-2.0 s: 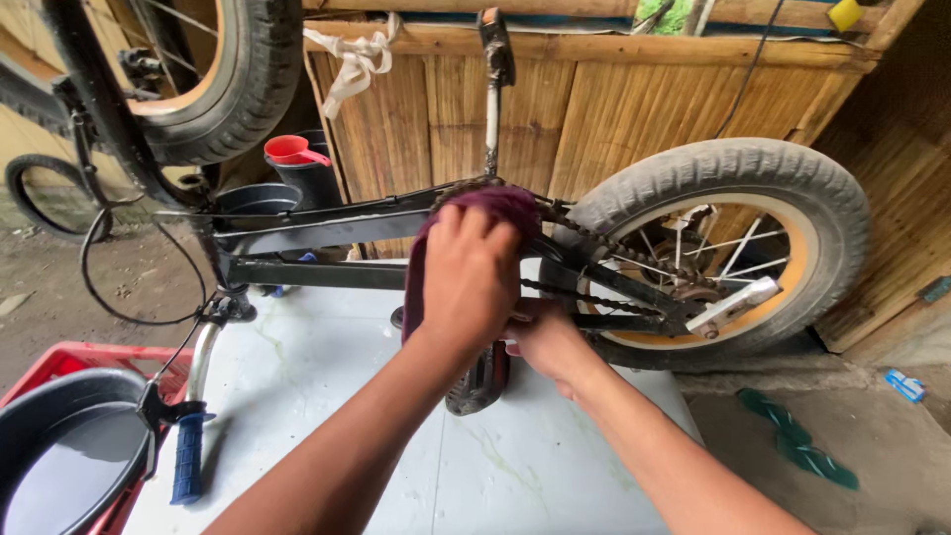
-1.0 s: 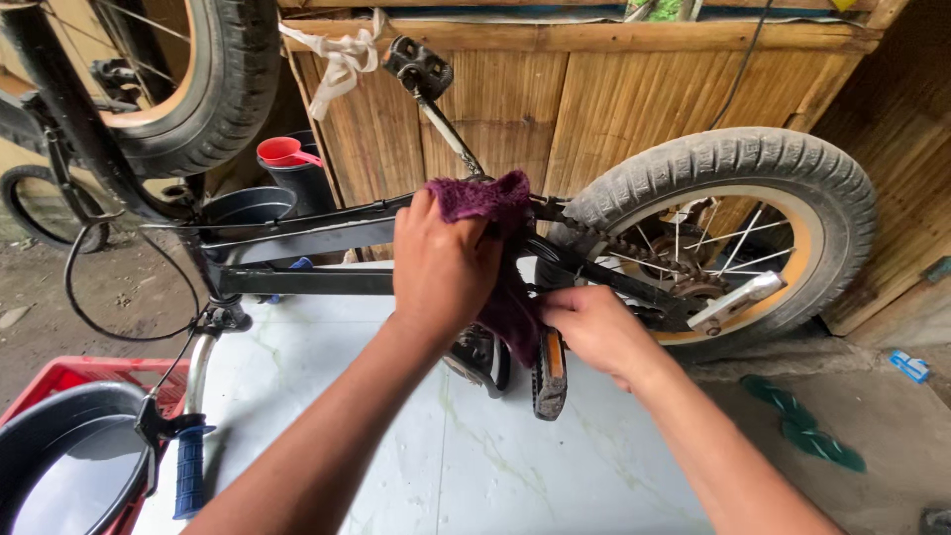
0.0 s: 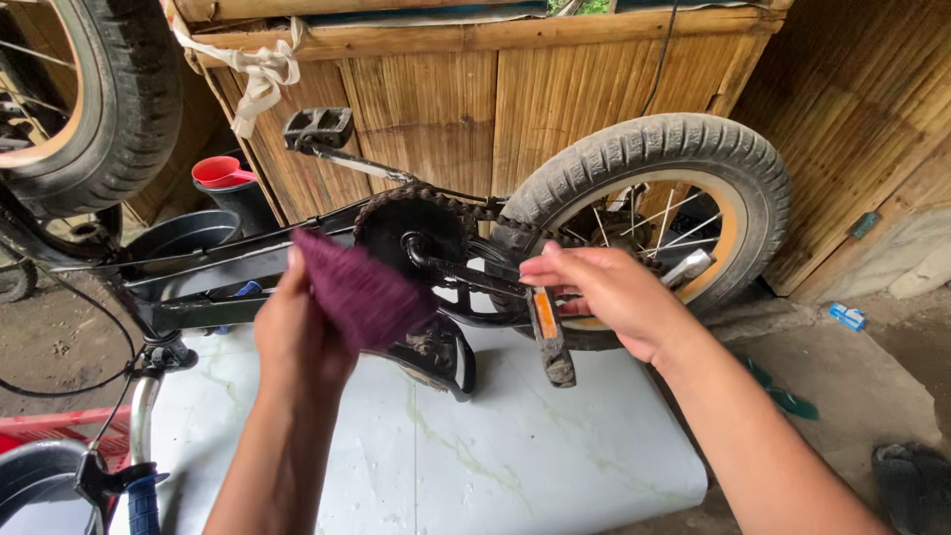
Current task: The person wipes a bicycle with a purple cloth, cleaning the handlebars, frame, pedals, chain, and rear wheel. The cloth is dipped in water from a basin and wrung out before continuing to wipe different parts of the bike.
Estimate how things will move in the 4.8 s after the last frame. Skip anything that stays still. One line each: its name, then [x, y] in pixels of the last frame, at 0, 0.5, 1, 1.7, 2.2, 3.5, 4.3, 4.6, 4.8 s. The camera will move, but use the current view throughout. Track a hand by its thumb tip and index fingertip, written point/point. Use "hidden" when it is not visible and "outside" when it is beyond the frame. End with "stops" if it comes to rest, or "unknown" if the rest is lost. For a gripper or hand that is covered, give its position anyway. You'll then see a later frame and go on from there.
purple cloth: [361, 291] [504, 328] [483, 324] [460, 307] [525, 345] [631, 316] [675, 281] [633, 261] [600, 265]
bicycle pedal and crank: [548, 333] [572, 283] stops
left hand: [294, 245]/[327, 238] [508, 350]/[509, 334] [497, 351]/[481, 321] [464, 343]/[466, 315] [589, 377]/[586, 347] [596, 325]/[594, 306] [640, 304]/[621, 278] [557, 275]/[541, 285] [566, 260]/[553, 270]
right hand: [551, 247]/[524, 271] [629, 214]/[580, 237] [535, 328]/[538, 311] [540, 325]/[535, 307] [602, 366]/[594, 360] [668, 300]/[676, 296] [731, 252]/[740, 239] [734, 245]/[725, 213] [715, 255]/[702, 243]

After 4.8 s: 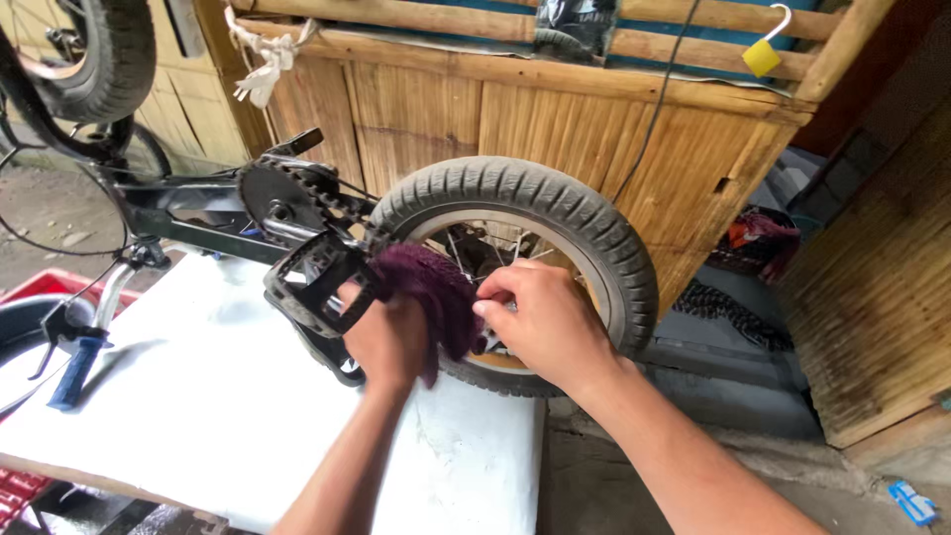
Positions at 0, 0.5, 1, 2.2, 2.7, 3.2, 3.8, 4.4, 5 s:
purple cloth: [431, 294] [405, 258] [452, 301] [530, 335] [536, 348] [469, 355] [453, 346] [535, 357] [428, 337]
left hand: [386, 275]/[383, 282] [391, 258]/[382, 256] [448, 309]/[422, 313] [533, 329]/[522, 316] [543, 380]/[526, 337] [465, 358]/[449, 326] [457, 352]/[442, 330] [518, 366]/[514, 318] [412, 342]/[420, 322]
right hand: [476, 310]/[482, 297] [472, 290]/[477, 296] [521, 237]/[480, 270] [566, 307]/[550, 313] [590, 358]/[582, 343] [533, 350]/[538, 351] [544, 316]/[540, 314] stops

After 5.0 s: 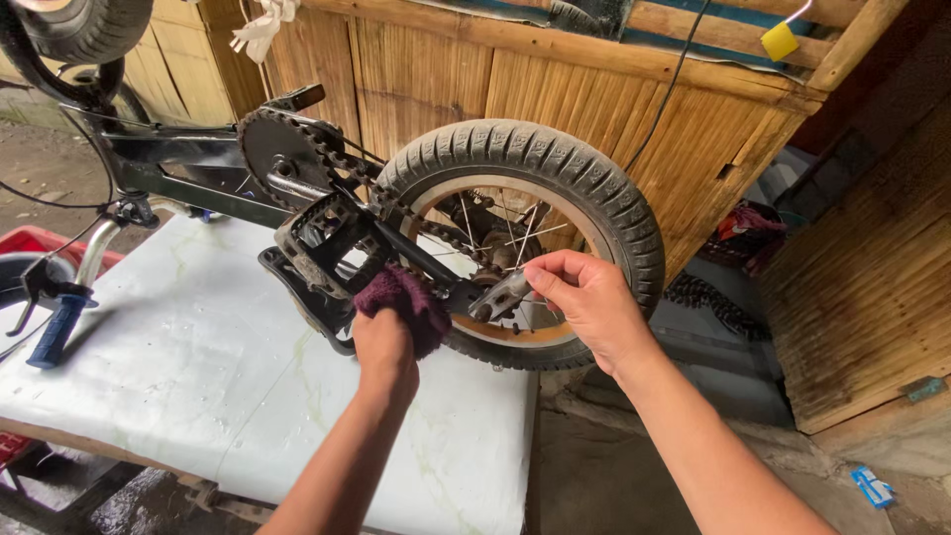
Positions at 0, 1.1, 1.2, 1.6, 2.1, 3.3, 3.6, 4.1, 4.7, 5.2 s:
purple cloth: [406, 302] [432, 324] [447, 345] [417, 344] [391, 270] [433, 323] [443, 319] [526, 350] [474, 405] [507, 367]
left hand: [389, 307]/[397, 286] [407, 277]/[433, 285] [435, 294]/[453, 298] [430, 352]/[429, 334] [413, 285]/[402, 284] [449, 351]/[423, 353] [467, 341]/[447, 342] [477, 333]/[468, 305] [438, 364]/[458, 356] [500, 375]/[507, 353]
right hand: [529, 272]/[523, 273] [526, 273]/[524, 278] [530, 274]/[527, 283] [521, 341]/[513, 358] [596, 274]/[573, 280] [609, 232]/[612, 206] [626, 244]/[638, 219] [527, 309]/[512, 335] [501, 413]/[489, 395] [521, 397]/[511, 386]

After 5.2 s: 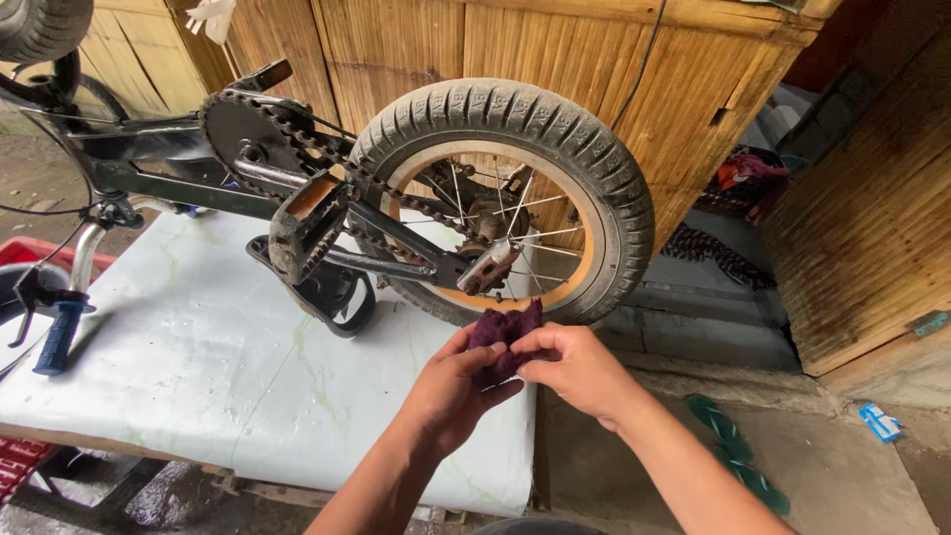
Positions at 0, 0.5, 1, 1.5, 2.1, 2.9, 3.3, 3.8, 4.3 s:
purple cloth: [504, 337] [457, 244] [431, 158] [514, 157] [562, 183] [568, 191] [530, 191] [570, 231] [585, 226]
left hand: [496, 346]/[503, 323] [409, 194]/[445, 192] [429, 155]/[445, 153] [507, 153]/[500, 165] [576, 200]/[550, 201] [576, 202]/[563, 194] [510, 154]/[491, 161] [576, 205]/[551, 201] [584, 214]/[566, 210]
right hand: [519, 367]/[509, 356] [627, 251]/[644, 219] [615, 202]/[631, 162] [635, 226]/[635, 199] [608, 184]/[611, 163] [596, 161]/[600, 141] [578, 155]/[591, 133] [571, 155]/[587, 130] [572, 151]/[579, 133]

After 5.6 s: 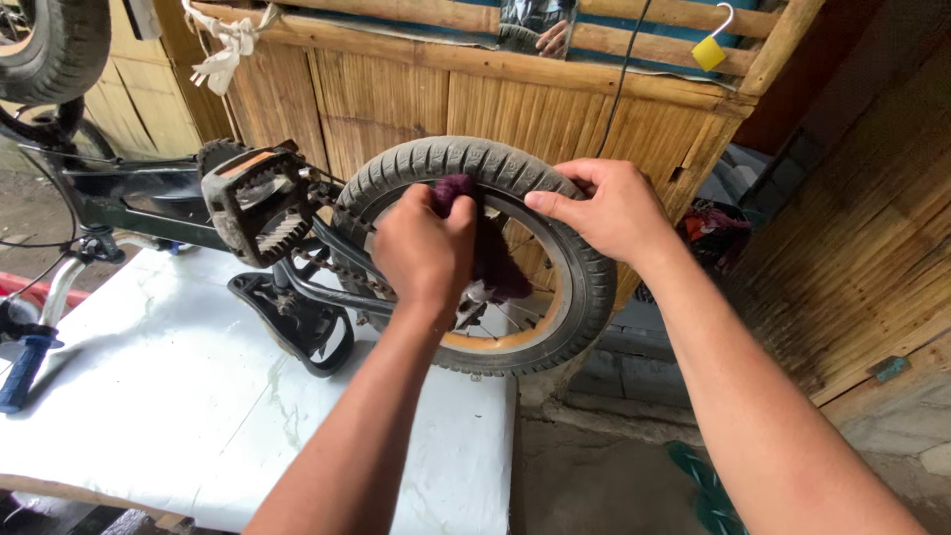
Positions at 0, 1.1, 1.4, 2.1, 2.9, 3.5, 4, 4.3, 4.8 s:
purple cloth: [478, 230] [466, 224] [508, 233] [503, 239] [454, 239] [550, 221] [530, 216] [478, 212] [485, 210]
left hand: [478, 199]/[460, 205] [455, 201]/[437, 209] [506, 221]/[482, 223] [500, 221]/[478, 224] [426, 202]/[413, 212] [545, 228]/[527, 236] [532, 226]/[514, 229] [471, 210]/[471, 201] [485, 214]/[469, 214]
right hand: [532, 204]/[542, 186] [532, 202]/[542, 188] [531, 203]/[541, 188] [528, 201]/[538, 186] [534, 196]/[548, 160] [588, 272]/[585, 249] [570, 236]/[573, 215] [569, 234]/[578, 209] [566, 230]/[572, 205]

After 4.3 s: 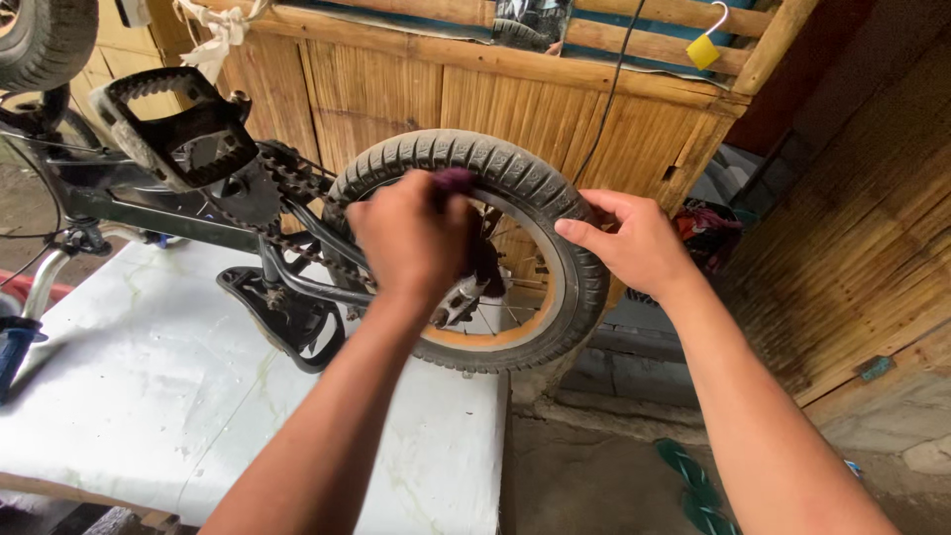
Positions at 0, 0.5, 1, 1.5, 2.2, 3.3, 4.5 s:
purple cloth: [467, 205] [474, 203] [533, 231] [497, 201] [456, 185] [447, 195] [423, 218]
left hand: [460, 203]/[460, 193] [474, 207]/[458, 206] [535, 239]/[517, 239] [501, 212]/[485, 216] [460, 192]/[453, 189] [447, 204]/[431, 204] [409, 199]/[387, 201]
right hand: [560, 227]/[570, 201] [557, 223]/[563, 198] [556, 223]/[564, 199] [572, 241]/[574, 214] [567, 239]/[570, 210] [568, 242]/[572, 211] [577, 265]/[575, 248]

